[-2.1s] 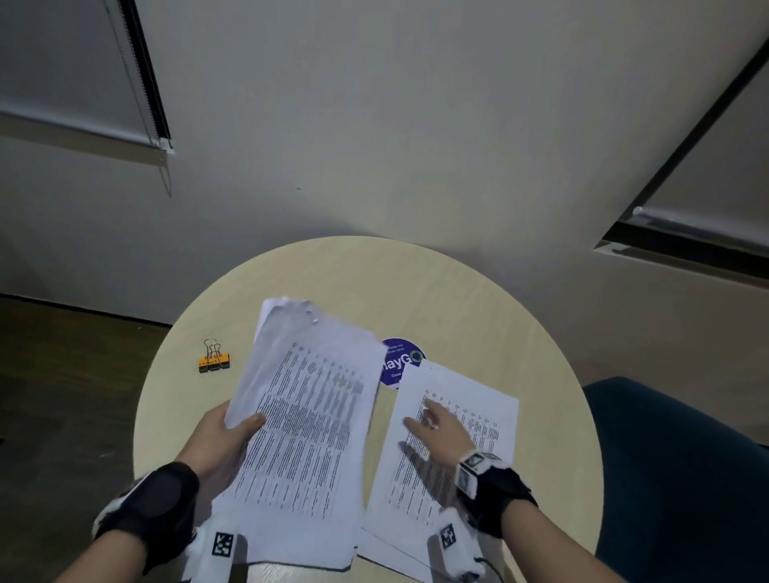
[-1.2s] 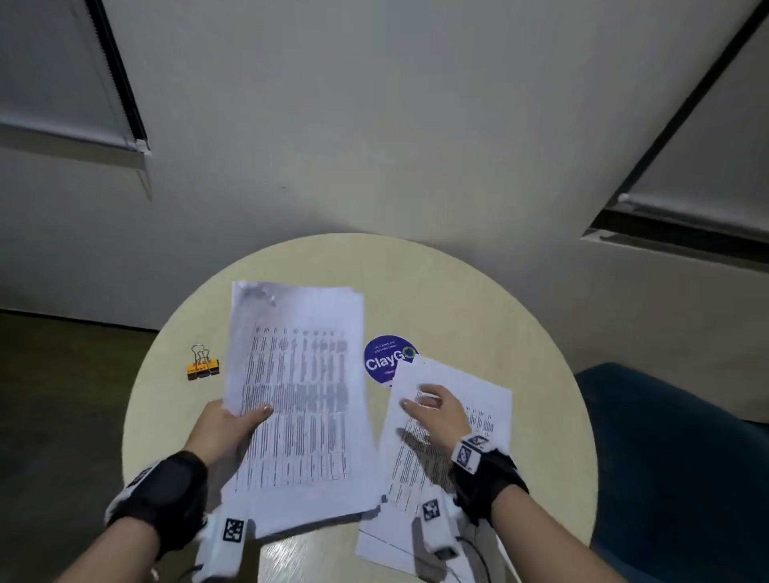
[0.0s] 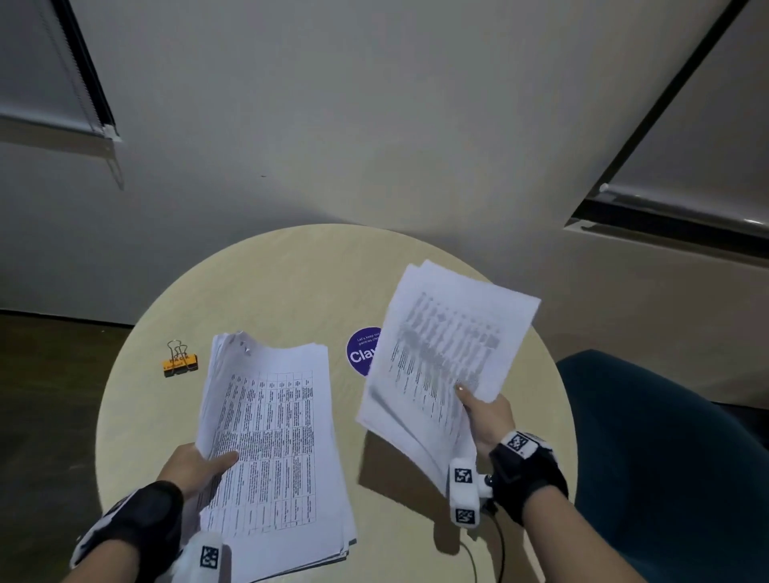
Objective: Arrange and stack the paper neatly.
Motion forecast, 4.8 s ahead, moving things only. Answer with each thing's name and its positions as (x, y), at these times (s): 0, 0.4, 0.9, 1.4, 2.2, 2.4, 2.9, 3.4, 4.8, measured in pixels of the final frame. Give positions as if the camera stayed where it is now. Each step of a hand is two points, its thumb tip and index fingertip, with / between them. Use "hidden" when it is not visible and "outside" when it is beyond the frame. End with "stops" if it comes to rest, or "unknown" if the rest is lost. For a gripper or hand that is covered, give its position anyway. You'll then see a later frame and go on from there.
thick stack of printed papers: (272, 457) (282, 458) (309, 432) (335, 394) (333, 420) (335, 410) (338, 414) (346, 410) (350, 390)
thin stack of printed papers: (445, 367) (305, 456) hidden hidden hidden hidden hidden hidden hidden
left hand: (237, 460)/(214, 474) (236, 427)/(233, 447) (270, 407)/(265, 411) (238, 369)/(182, 330) (226, 403)/(227, 383) (238, 407)/(228, 385) (268, 407)/(262, 380) (281, 424)/(274, 413) (294, 399)/(297, 369)
right hand: (452, 386)/(457, 390) (356, 426)/(379, 414) (371, 389)/(404, 335) (424, 370)/(422, 380) (453, 406)/(451, 403) (404, 416)/(408, 400) (397, 431)/(407, 386) (441, 416)/(453, 385) (379, 393)/(391, 376)

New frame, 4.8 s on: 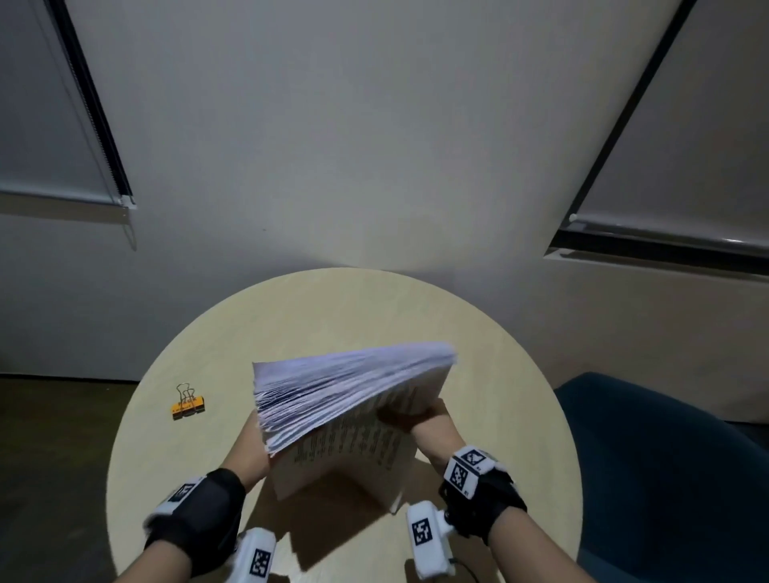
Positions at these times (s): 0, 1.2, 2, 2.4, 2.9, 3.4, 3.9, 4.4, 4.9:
thick stack of printed papers: (348, 415) (333, 398) (330, 452) (329, 452) (335, 439) (348, 441) (351, 391) (354, 384) (363, 472)
left hand: (297, 427)/(299, 398) (259, 392)/(207, 323) (265, 438)/(258, 430) (269, 457)/(261, 430) (279, 438)/(272, 430) (328, 385)/(312, 379) (311, 374)/(299, 357) (321, 379)/(307, 353) (325, 436)/(319, 441)
right hand: (375, 414)/(387, 398) (409, 381)/(403, 374) (408, 449)/(406, 426) (394, 448)/(406, 420) (408, 440)/(409, 431) (388, 397)/(389, 399) (407, 385)/(399, 382) (395, 392)/(404, 376) (412, 456)/(425, 444)

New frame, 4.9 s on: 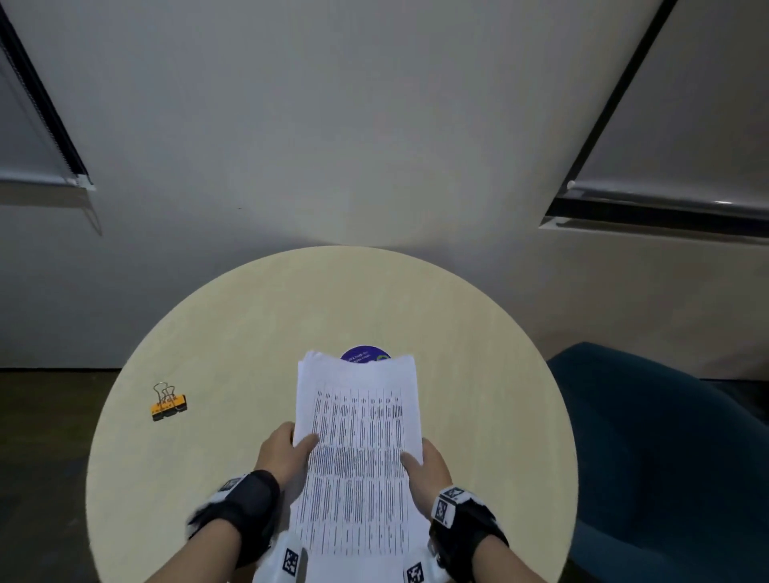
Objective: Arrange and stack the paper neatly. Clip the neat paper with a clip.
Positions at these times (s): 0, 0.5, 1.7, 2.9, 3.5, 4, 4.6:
thick stack of printed papers: (357, 463) (360, 489) (357, 484) (357, 484) (357, 484) (367, 481) (366, 476)
orange binder clip: (168, 405) (168, 405) (174, 400) (336, 461) (378, 404) (381, 411) (412, 402)
left hand: (314, 433)/(309, 437) (298, 470)/(295, 463) (167, 389)/(148, 390) (346, 446)/(347, 452) (354, 395)/(343, 390) (356, 386)/(357, 374) (352, 392)/(358, 374)
right hand: (406, 449)/(419, 433) (416, 464)/(415, 451) (343, 452)/(351, 413) (331, 454)/(339, 423) (378, 403)/(387, 389) (385, 406)/(392, 394) (404, 386)/(419, 390)

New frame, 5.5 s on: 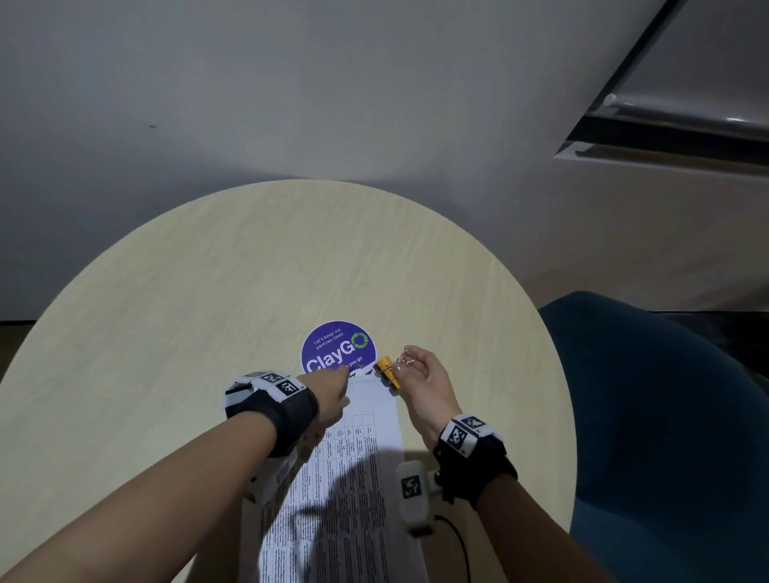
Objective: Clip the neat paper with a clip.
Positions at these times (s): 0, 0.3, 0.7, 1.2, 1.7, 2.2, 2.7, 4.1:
orange binder clip: (389, 371) (385, 365) (363, 374) (358, 367) (359, 352) (355, 369) (350, 374) (355, 389)
left hand: (347, 396)/(338, 388) (339, 401)/(335, 395) (339, 401)/(338, 395) (344, 402)/(341, 389) (344, 404)/(348, 354) (342, 405)/(340, 353) (351, 383)/(352, 372) (329, 400)/(329, 384)
right hand: (388, 364)/(400, 354) (384, 368)/(394, 346) (361, 387)/(371, 371) (347, 377)/(361, 371) (371, 373)/(368, 350) (356, 357)/(353, 359) (343, 401)/(345, 357) (349, 387)/(362, 367)

